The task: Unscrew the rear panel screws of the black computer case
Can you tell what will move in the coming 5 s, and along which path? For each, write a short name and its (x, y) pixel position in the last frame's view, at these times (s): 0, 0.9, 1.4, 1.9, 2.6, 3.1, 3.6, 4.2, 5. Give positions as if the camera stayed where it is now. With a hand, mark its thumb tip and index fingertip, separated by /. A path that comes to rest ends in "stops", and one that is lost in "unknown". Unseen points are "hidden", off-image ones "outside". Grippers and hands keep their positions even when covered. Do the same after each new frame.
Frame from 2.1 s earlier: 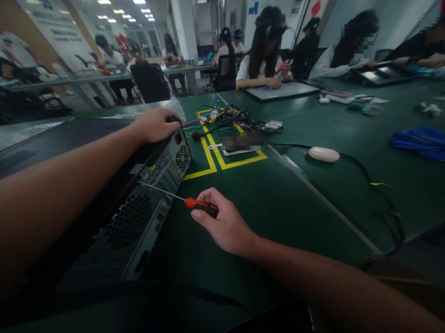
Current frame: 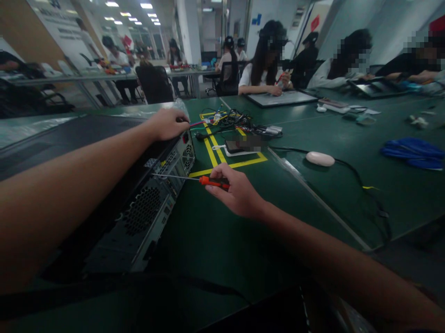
orange and black screwdriver: (204, 180) (199, 192) (199, 193) (199, 193) (198, 195) (199, 194) (200, 189) (198, 195) (199, 193)
right hand: (205, 189)/(212, 182) (199, 196)/(202, 195) (201, 203)/(207, 197) (200, 198)/(203, 198) (200, 206)/(207, 199) (201, 204)/(207, 198) (204, 197)/(205, 192) (198, 207)/(208, 201) (201, 202)/(208, 200)

